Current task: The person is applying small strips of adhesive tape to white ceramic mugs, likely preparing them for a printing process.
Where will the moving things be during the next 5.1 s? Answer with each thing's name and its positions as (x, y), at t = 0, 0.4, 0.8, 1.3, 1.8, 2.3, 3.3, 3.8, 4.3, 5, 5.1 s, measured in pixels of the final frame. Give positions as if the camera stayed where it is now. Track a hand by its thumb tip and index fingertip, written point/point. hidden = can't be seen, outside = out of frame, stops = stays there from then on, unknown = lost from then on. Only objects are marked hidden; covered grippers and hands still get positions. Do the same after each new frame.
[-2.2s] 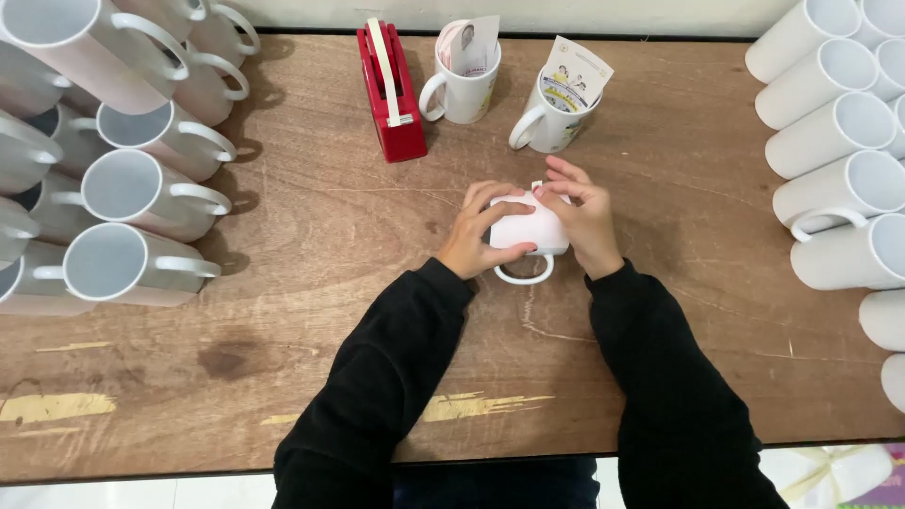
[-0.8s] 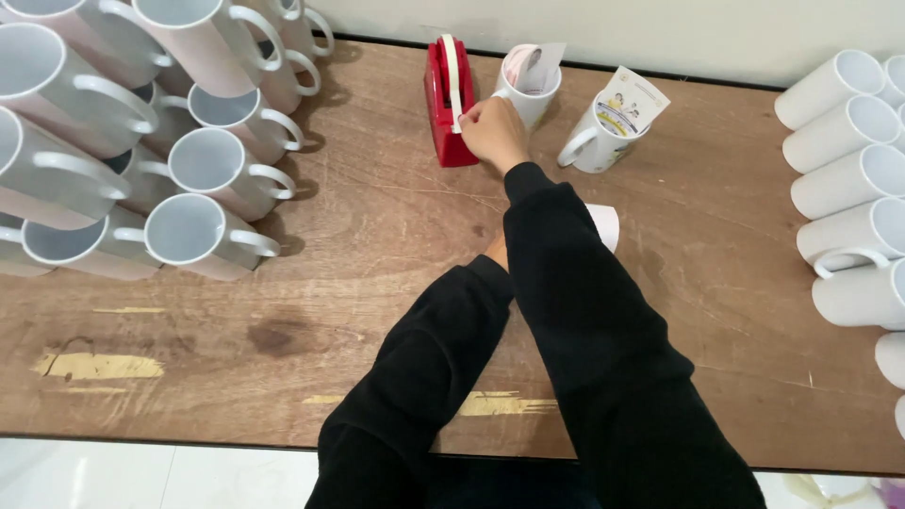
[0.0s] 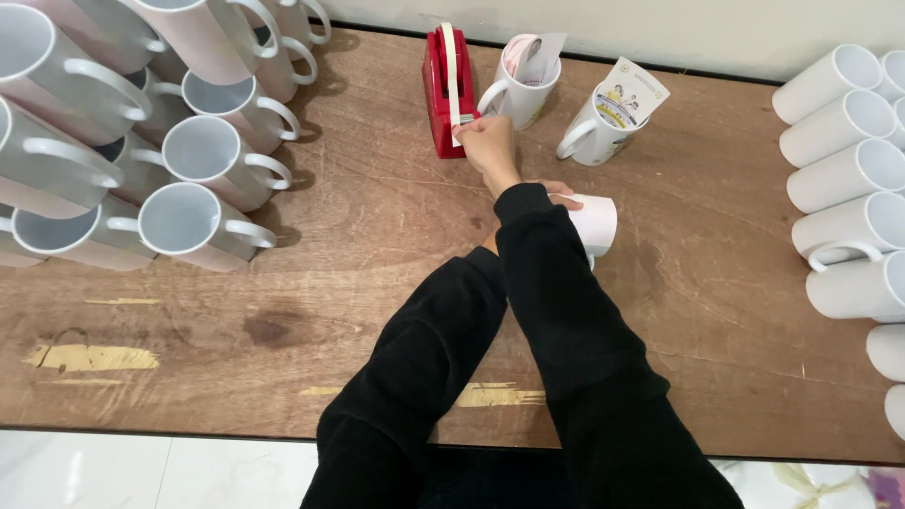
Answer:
white mug wrapped in pale pink paper: (588, 225) (589, 213) (581, 220) (585, 216) (588, 215) (592, 217) (585, 232) (489, 213) (131, 111) (126, 74) (102, 73)
small strip of tape: (458, 136) (466, 121) (589, 241) (582, 239) (580, 240) hidden hidden hidden hidden hidden hidden
left hand: (549, 226)/(541, 198) (573, 215)/(567, 189) (579, 243)/(577, 204) (582, 237)/(580, 203) (582, 243)/(581, 204) (585, 248)/(582, 201) (562, 258)/(557, 191) (521, 207)/(471, 153) (134, 138)/(73, 108) (191, 132)/(93, 88) (216, 139)/(113, 92)
right hand: (453, 129)/(456, 131) (467, 127)/(464, 121) (593, 239)/(597, 225) (587, 238)/(597, 234) (585, 237)/(602, 238) (582, 227)/(610, 191) (586, 240)/(606, 201) (516, 236)/(510, 232) (232, 91)/(251, 125) (228, 68)/(232, 87) (256, 80)/(260, 69)

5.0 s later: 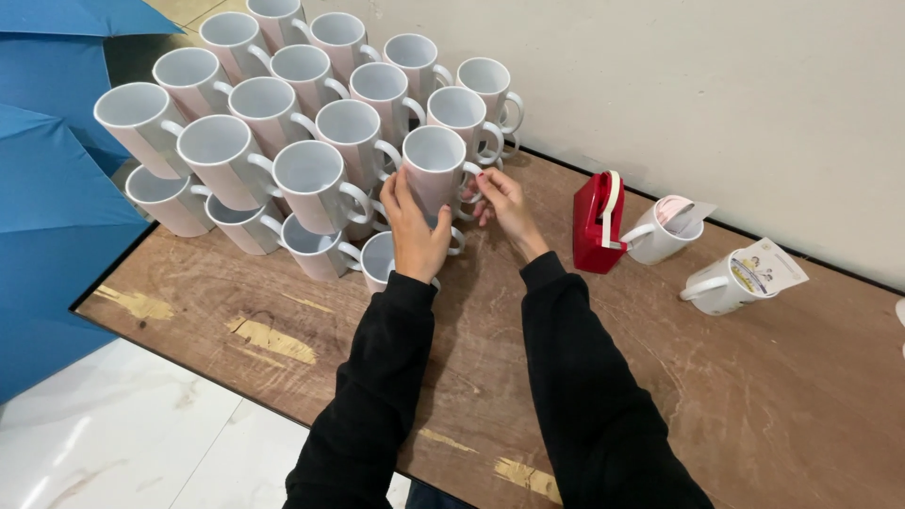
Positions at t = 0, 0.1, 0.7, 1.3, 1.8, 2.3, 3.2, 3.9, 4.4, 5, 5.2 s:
white mug wrapped in pale pink paper: (434, 167) (439, 168) (488, 191) stops
white ceramic mug: outside outside outside outside outside (772, 392) (639, 354) (640, 359) (641, 359) (628, 349) (620, 351)
pale pink transfer paper sheet: hidden hidden hidden hidden hidden hidden hidden (729, 234) (736, 229) (672, 354) (660, 361)
left hand: (444, 209)/(403, 167) (462, 219)/(423, 176) (790, 397)/(803, 354) outside outside (788, 413)/(798, 390) (611, 362)/(629, 355) (629, 377)/(629, 378) (630, 378)/(630, 378) (612, 355)/(611, 365) (607, 352)/(603, 364)
right hand: (480, 173)/(472, 184) (497, 186)/(496, 178) (785, 366)/(786, 353) outside outside (788, 440)/(840, 392) (667, 384)/(687, 341) (714, 284)/(750, 260) (757, 221)/(755, 221) (666, 383)/(667, 384) (677, 391)/(688, 378)

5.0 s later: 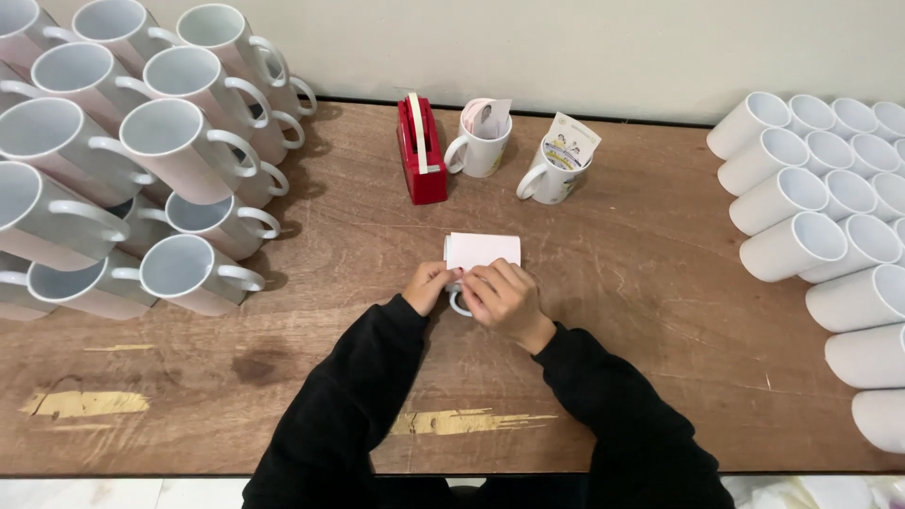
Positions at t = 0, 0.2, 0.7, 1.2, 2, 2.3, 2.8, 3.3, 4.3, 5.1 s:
pale pink transfer paper sheet: (484, 250) (476, 261) (479, 259) (481, 259) (499, 239) (498, 229) (508, 223) (472, 250) (469, 255) (470, 257)
left hand: (459, 272)/(463, 281) (455, 271)/(457, 283) (469, 267)/(444, 227) (481, 280)/(476, 240) (446, 261)/(445, 219) (479, 275)/(471, 259) (457, 239)/(459, 240) (460, 249)/(453, 240) (469, 274)/(464, 239) (472, 277)/(466, 239)
right hand: (463, 279)/(462, 280) (474, 283)/(475, 267) (488, 279)/(484, 242) (489, 285)/(490, 239) (507, 242)/(506, 220) (505, 215)/(493, 236) (514, 257)/(522, 206) (478, 283)/(481, 234) (483, 286)/(488, 233) (505, 268)/(497, 227)

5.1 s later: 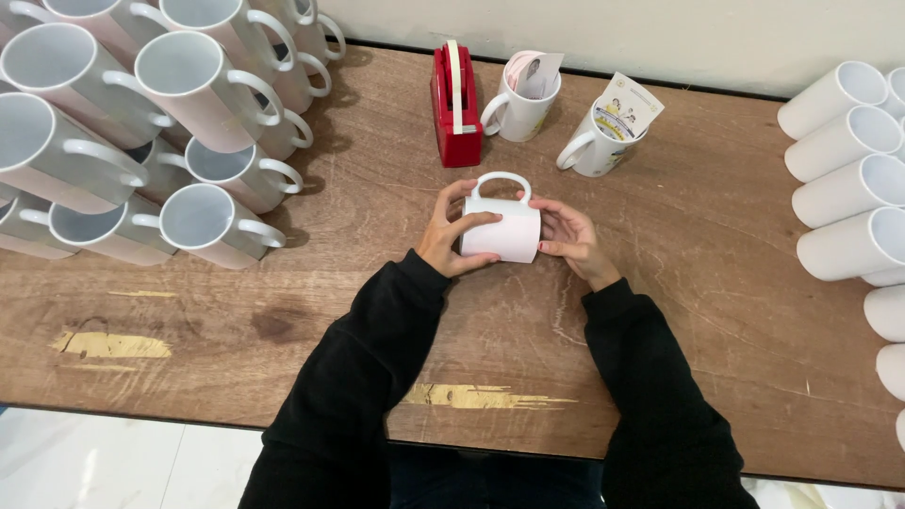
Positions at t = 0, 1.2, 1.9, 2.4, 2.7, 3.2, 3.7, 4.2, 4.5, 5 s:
white ceramic mug: (501, 229) (500, 231) (501, 231) (500, 231) (499, 230) (501, 229) (501, 230) (496, 233) (496, 232) (477, 233)
pale pink transfer paper sheet: (501, 236) (500, 238) (501, 238) (500, 237) (499, 235) (501, 236) (501, 237) (498, 240) (498, 239) (480, 240)
right hand: (536, 249)/(532, 204) (537, 249)/(531, 206) (536, 251)/(532, 207) (525, 264)/(537, 202) (517, 264)/(527, 218) (518, 263)/(529, 218) (519, 266)/(528, 218) (532, 247)/(530, 207) (488, 140)/(492, 133) (454, 122)/(455, 123)

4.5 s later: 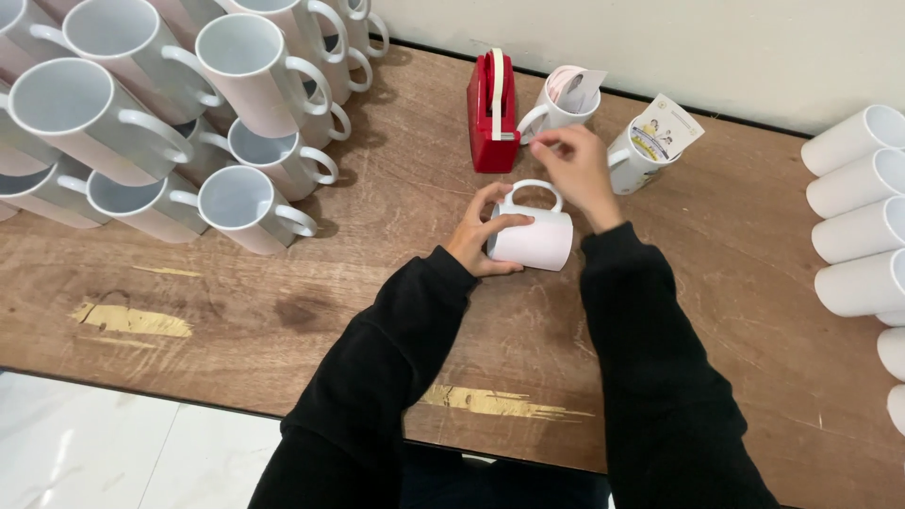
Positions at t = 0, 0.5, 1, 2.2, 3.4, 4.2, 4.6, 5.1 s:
white ceramic mug: (530, 238) (512, 237) (514, 237) (516, 236) (524, 236) stops
pale pink transfer paper sheet: (532, 245) (513, 245) (515, 245) (516, 243) (524, 243) stops
small strip of tape: hidden hidden (498, 150) (500, 146) (516, 147) (566, 264) (544, 228) (539, 224)
right hand: (530, 147)/(533, 140) (493, 127)/(494, 128) (493, 146)/(494, 144) (502, 142)/(511, 133) (514, 149)/(514, 119) (569, 264)/(591, 247) (544, 228)/(572, 198) (538, 224)/(562, 202)

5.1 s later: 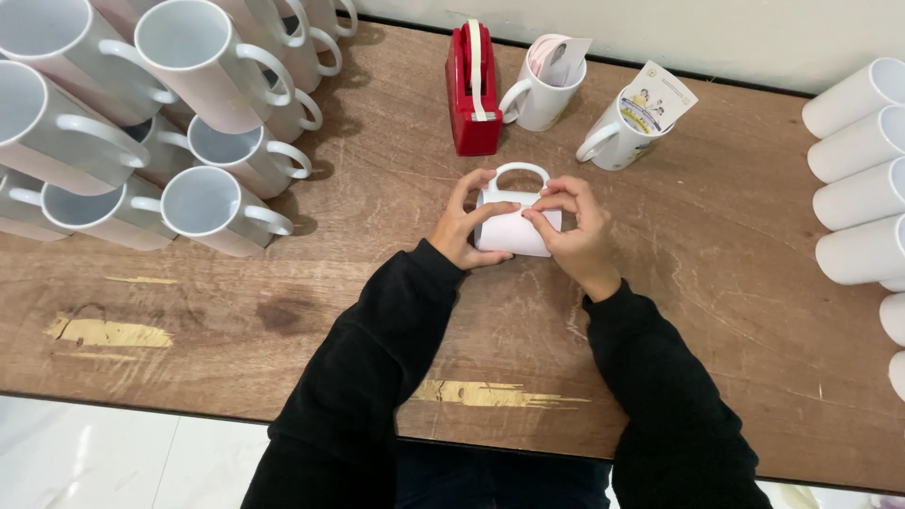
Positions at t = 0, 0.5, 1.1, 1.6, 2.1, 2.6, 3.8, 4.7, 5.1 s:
white ceramic mug: (518, 223) (519, 223) (516, 225) (519, 226) (521, 216) (523, 206) (503, 203) (503, 207) (519, 210)
pale pink transfer paper sheet: (516, 233) (517, 231) (516, 233) (519, 234) (521, 218) (523, 205) (505, 203) (506, 207) (522, 208)
small strip of tape: hidden hidden hidden hidden hidden hidden hidden (484, 130) (531, 134)
left hand: (513, 256)/(518, 206) (512, 255)/(518, 206) (512, 255)/(518, 208) (513, 257)/(518, 209) (518, 248)/(506, 172) (514, 233)/(500, 235) stops
right hand: (524, 209)/(548, 185) (521, 210)/(569, 160) (524, 196)/(570, 164) (522, 213)/(561, 162) (524, 258)/(533, 188) (527, 247)/(537, 180) (473, 109)/(479, 106) (482, 128)/(485, 131) (532, 134)/(532, 125)

